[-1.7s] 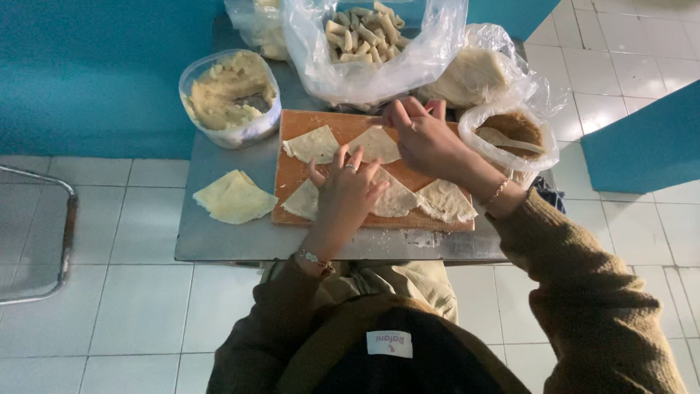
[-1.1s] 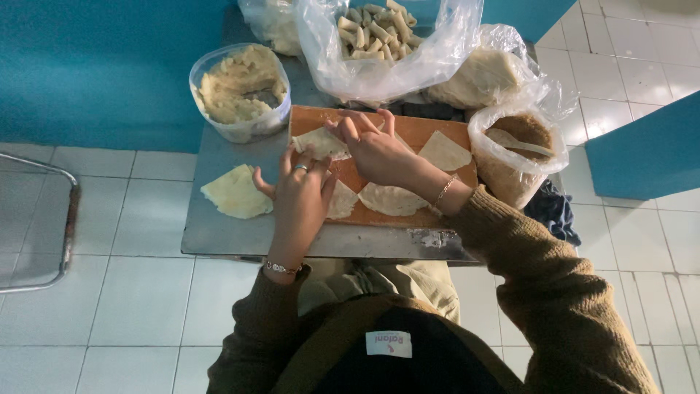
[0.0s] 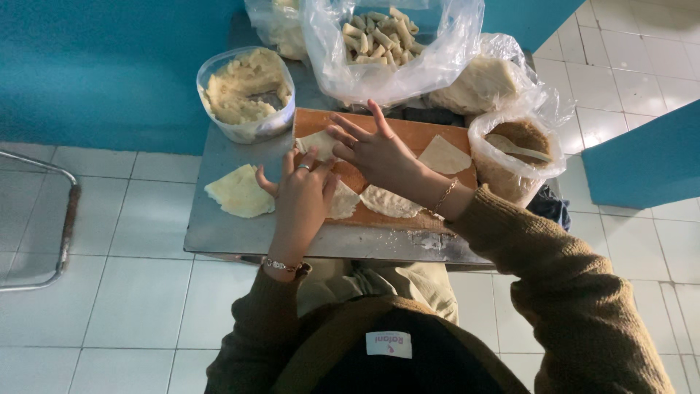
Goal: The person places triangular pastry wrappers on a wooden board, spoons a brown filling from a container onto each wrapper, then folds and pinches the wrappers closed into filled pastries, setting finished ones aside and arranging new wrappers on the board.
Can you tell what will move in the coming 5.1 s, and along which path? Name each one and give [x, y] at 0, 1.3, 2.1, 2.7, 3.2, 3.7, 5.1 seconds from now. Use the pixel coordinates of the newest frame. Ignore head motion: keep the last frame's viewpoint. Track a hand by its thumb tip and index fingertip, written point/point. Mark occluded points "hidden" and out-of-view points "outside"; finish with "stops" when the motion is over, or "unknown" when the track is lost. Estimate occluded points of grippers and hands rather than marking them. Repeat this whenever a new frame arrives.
left hand: [337, 176]/[334, 159] [431, 192]/[424, 171] [425, 188]/[423, 171] [428, 191]/[426, 172] [423, 192]/[426, 170] [427, 211]/[427, 187] [411, 287]/[418, 257]
right hand: [360, 162]/[344, 150] [451, 161]/[451, 132] [456, 173]/[430, 152] [465, 166]/[455, 143] [450, 177]/[443, 162] [446, 155]/[444, 125] [322, 130]/[301, 113]

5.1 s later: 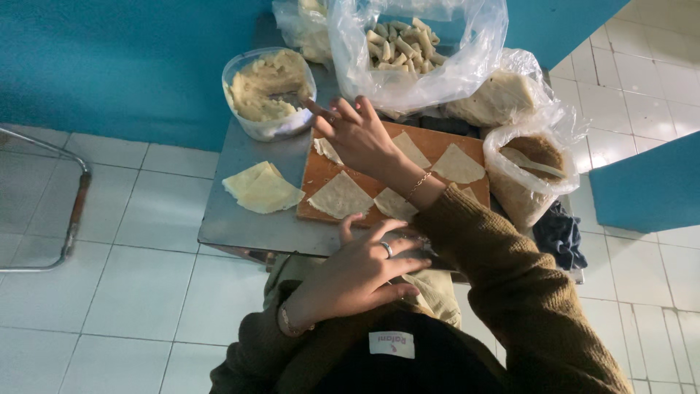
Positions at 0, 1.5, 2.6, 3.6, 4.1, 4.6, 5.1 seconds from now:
cream plastic spoon: [529, 164] hidden [529, 167] [424, 194] [417, 197] [425, 195] [420, 189]
left hand: [417, 294]/[426, 264] [368, 272]/[384, 242] [365, 265]/[378, 235] [373, 221]/[382, 197] [372, 228]/[394, 204] [374, 222]/[390, 205] [342, 205]/[349, 198]
right hand: [336, 133]/[317, 115] [552, 148]/[553, 153] [570, 169]/[561, 175] [457, 191]/[456, 196] [449, 199]/[453, 199] [458, 195]/[459, 199] [457, 186]/[456, 187]

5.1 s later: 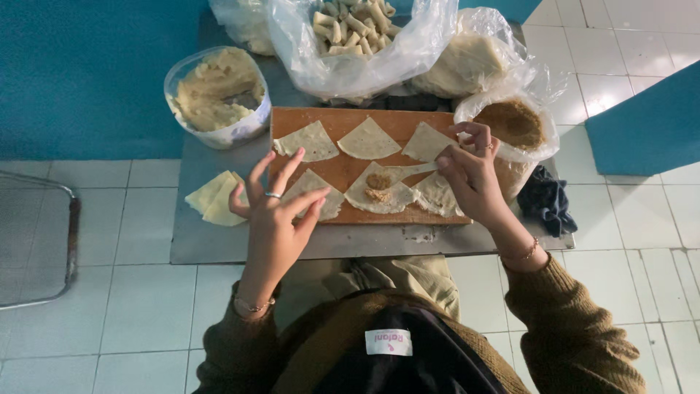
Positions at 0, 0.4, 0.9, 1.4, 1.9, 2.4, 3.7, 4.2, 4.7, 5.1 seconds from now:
cream plastic spoon: [400, 172] [341, 186] [340, 194] [342, 183] [394, 169] [472, 196] [519, 137] [537, 132] [481, 182] [466, 191]
left hand: [321, 201]/[327, 194] [299, 216]/[310, 204] [299, 217]/[307, 209] [303, 217]/[299, 216] [323, 210]/[295, 189] [313, 191]/[305, 192] [310, 192]/[321, 179] [347, 199]/[355, 187] [412, 208]/[432, 191] [417, 204]/[445, 194]
right hand: [438, 163]/[438, 164] [375, 184]/[374, 180] [374, 200]/[369, 194] [377, 181]/[378, 179] [436, 168]/[433, 171] [509, 212]/[510, 213] [542, 143]/[541, 147] [579, 132]/[571, 141] [523, 184]/[516, 191] [501, 196]/[500, 204]

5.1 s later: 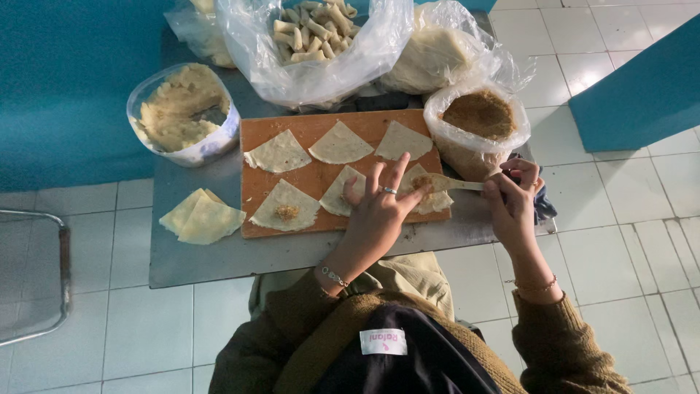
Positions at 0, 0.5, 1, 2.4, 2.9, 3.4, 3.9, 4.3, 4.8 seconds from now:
cream plastic spoon: [450, 184] [459, 171] [431, 134] [436, 132] [435, 131] [393, 127] [367, 139] [372, 140] [463, 99]
left hand: [402, 202]/[428, 189] [386, 195]/[410, 173] [372, 181]/[386, 156] [351, 170]/[360, 150] [346, 169]/[356, 149] [330, 172]/[339, 149] [319, 162]/[317, 154] [316, 150]/[307, 149] [321, 147]/[312, 145]
right hand: [485, 186]/[484, 194] [500, 174]/[495, 182] [469, 134]/[470, 134] [471, 132]/[472, 131] [474, 130]/[474, 130] [430, 123]/[431, 120] [402, 145]/[395, 141] [405, 148]/[398, 147] [502, 119]/[502, 128]

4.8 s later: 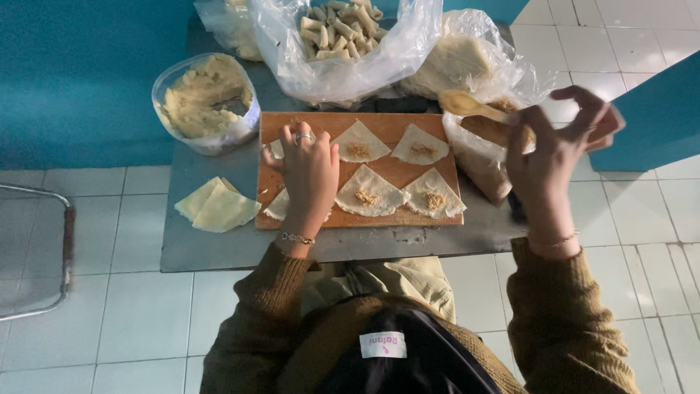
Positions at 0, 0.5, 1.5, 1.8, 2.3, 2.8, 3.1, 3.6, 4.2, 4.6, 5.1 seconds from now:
cream plastic spoon: [479, 108] [507, 129] [334, 131] [327, 135] [326, 135] [327, 134] [328, 133] [356, 127] [512, 132] stops
left hand: [334, 146]/[325, 143] [308, 167]/[305, 169] [285, 171]/[288, 155] [294, 173]/[305, 147] [289, 171]/[307, 150] [293, 178]/[305, 148] [295, 177]/[305, 150] [295, 164]/[296, 149] [345, 200]/[334, 196] [345, 198]/[343, 197] [352, 196]/[357, 176]
right hand: [517, 130]/[517, 139] [544, 128]/[543, 129] [367, 120]/[370, 124] [356, 131]/[358, 133] [356, 133]/[357, 135] [358, 131]/[360, 132] [360, 129]/[361, 131] [394, 123]/[394, 130] [534, 144]/[540, 141] [400, 206]/[406, 190] [388, 199]/[392, 190]

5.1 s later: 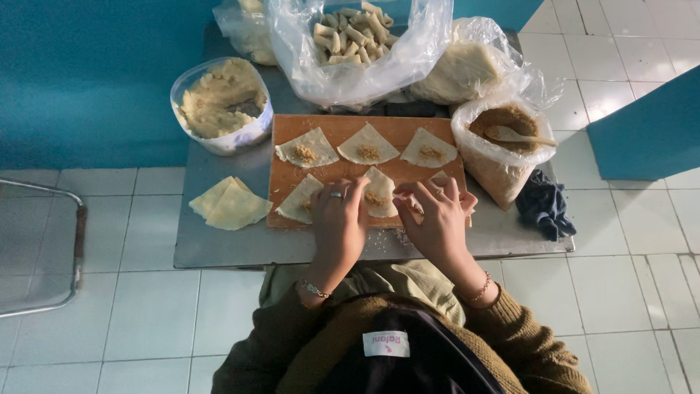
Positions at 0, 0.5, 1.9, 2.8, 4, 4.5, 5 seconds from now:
left hand: [360, 198]/[365, 178] [373, 204]/[381, 174] [372, 199]/[368, 196] [372, 200]/[367, 197] [377, 197]/[372, 196] [368, 205]/[367, 196] [376, 195]/[372, 179]
right hand: [396, 201]/[399, 193] [387, 201]/[391, 175] [390, 205]/[375, 180] [389, 212]/[428, 147] [387, 210]/[385, 196] [386, 207]/[383, 199] [380, 202]/[380, 194]

